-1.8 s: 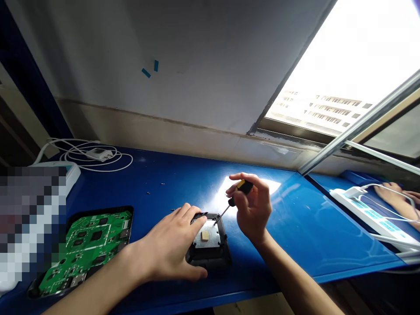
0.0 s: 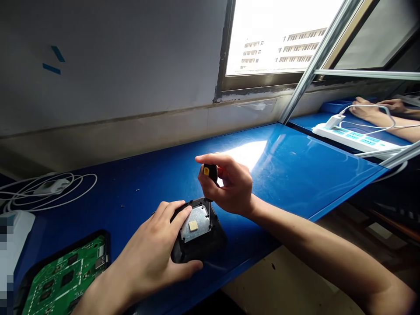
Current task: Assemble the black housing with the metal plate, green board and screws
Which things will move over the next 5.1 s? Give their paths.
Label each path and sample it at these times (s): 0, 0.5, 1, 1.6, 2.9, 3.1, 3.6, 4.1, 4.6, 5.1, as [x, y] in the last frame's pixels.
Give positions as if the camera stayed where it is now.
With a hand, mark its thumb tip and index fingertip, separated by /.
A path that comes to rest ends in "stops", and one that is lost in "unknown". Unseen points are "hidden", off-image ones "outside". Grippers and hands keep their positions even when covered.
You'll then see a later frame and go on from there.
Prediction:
black and yellow screwdriver: [209, 177] [213, 193] [209, 199] [206, 201] [199, 208] [198, 206] [199, 200] [211, 187] [208, 184] [210, 183]
black plastic housing: [199, 233] [199, 233] [199, 233] [199, 233] [199, 233] [199, 233] [199, 233] [193, 235] [186, 233] [185, 232]
metal plate with yellow pad: [196, 224] [196, 224] [196, 224] [196, 224] [196, 224] [196, 224] [196, 224] [190, 223] [183, 221] [182, 219]
left hand: [192, 256]/[194, 209] [194, 257]/[193, 212] [195, 258]/[194, 211] [196, 259]/[195, 212] [198, 260]/[195, 212] [198, 260]/[194, 212] [198, 262]/[195, 211] [185, 260]/[192, 211] [180, 250]/[186, 206] [181, 247]/[183, 206]
right hand: [200, 174]/[195, 163] [212, 190]/[200, 177] [207, 197]/[206, 185] [214, 188]/[201, 185] [215, 206]/[197, 189] [208, 191]/[194, 182] [222, 182]/[196, 177] [223, 165]/[207, 153] [214, 174]/[207, 150] [219, 172]/[209, 152]

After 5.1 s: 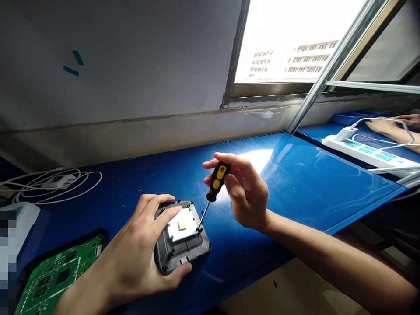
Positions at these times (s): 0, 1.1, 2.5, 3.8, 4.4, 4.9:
black and yellow screwdriver: [213, 190] [207, 196] [217, 187] [221, 179] [211, 186] [169, 186]
black plastic housing: [184, 238] [186, 233] [187, 233] [182, 221] [184, 232] [185, 231]
metal plate with yellow pad: [182, 224] [183, 225] [184, 226] [179, 212] [179, 224] [181, 223]
left hand: [179, 254]/[184, 211] [180, 258]/[186, 214] [182, 259]/[186, 213] [185, 235]/[175, 219] [177, 254]/[181, 212] [184, 258]/[179, 205]
right hand: [223, 179]/[214, 158] [221, 193]/[209, 166] [220, 177]/[222, 154] [221, 171]/[227, 151] [210, 185]/[221, 160] [163, 182]/[167, 156]

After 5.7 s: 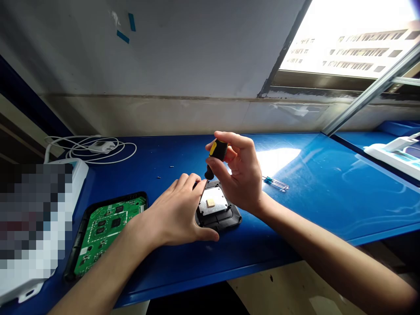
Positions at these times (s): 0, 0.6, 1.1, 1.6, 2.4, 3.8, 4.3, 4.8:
black and yellow screwdriver: [212, 164] [207, 172] [205, 172] [202, 171] [202, 175] [206, 174] stops
right hand: [209, 160]/[213, 137] [194, 162]/[206, 155] [190, 175]/[196, 157] [190, 173]/[189, 157] [192, 175]/[186, 160] [195, 177]/[191, 166] [199, 167]/[191, 159] [207, 164]/[193, 154]

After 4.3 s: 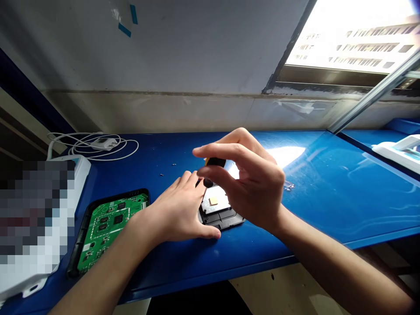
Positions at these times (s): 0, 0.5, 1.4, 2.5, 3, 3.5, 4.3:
black and yellow screwdriver: [211, 172] [212, 170] [222, 170] [225, 171] [224, 164] [220, 169] [259, 150]
right hand: [204, 164]/[196, 155] [212, 160]/[198, 150] [219, 162]/[205, 151] [235, 154]/[208, 150] [218, 158]/[209, 151] [221, 158]/[206, 145] [268, 129]/[265, 120]

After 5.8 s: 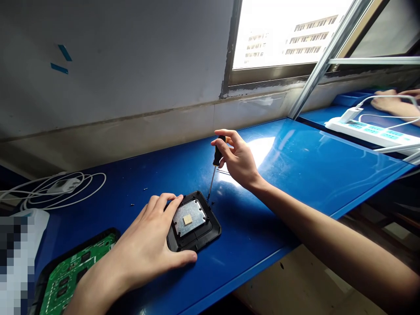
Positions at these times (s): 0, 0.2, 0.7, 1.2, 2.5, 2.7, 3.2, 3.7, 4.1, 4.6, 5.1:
black and yellow screwdriver: [217, 157] [217, 158] [218, 157] [217, 157] [216, 159] [216, 160] [209, 166] [218, 178] [211, 173] stops
left hand: [194, 251]/[183, 197] [194, 251]/[183, 197] [195, 250]/[183, 196] [194, 251]/[185, 197] [194, 251]/[184, 196] [195, 252]/[184, 196] [195, 252]/[184, 196] [190, 250]/[186, 201] [181, 233]/[179, 215] [179, 230]/[177, 218] [176, 227]/[176, 212]
right hand: [213, 139]/[214, 134] [213, 140]/[213, 135] [215, 139]/[215, 134] [215, 138]/[215, 134] [214, 138]/[216, 136] [214, 139]/[216, 136] [210, 143]/[210, 139] [203, 170]/[204, 165] [201, 176]/[204, 165] [198, 232]/[194, 209] [196, 227]/[188, 202]

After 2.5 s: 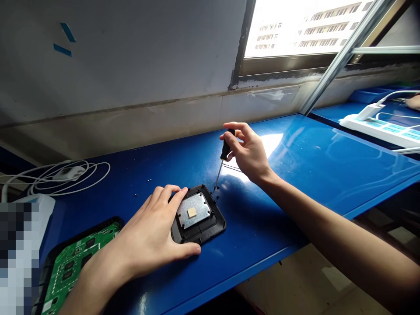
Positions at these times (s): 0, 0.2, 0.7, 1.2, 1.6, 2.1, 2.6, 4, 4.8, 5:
black and yellow screwdriver: [225, 151] [225, 153] [218, 158] [225, 171] [219, 166] stops
metal plate with yellow pad: [194, 211] [194, 211] [194, 211] [194, 211] [194, 211] [191, 212] [191, 209] [193, 197] [192, 211] [192, 211]
left hand: [198, 244]/[188, 189] [198, 245]/[188, 190] [199, 245]/[188, 189] [194, 242]/[190, 194] [185, 226]/[183, 208] [183, 223]/[181, 211] [180, 219]/[180, 204] [176, 201]/[176, 182] [188, 214]/[191, 193] [188, 216]/[191, 194]
right hand: [223, 130]/[224, 128] [223, 130]/[224, 128] [219, 134]/[218, 130] [209, 163]/[210, 159] [207, 169]/[210, 159] [202, 225]/[198, 202] [201, 220]/[193, 195] [200, 212]/[198, 175] [190, 231]/[187, 193] [190, 231]/[186, 193]

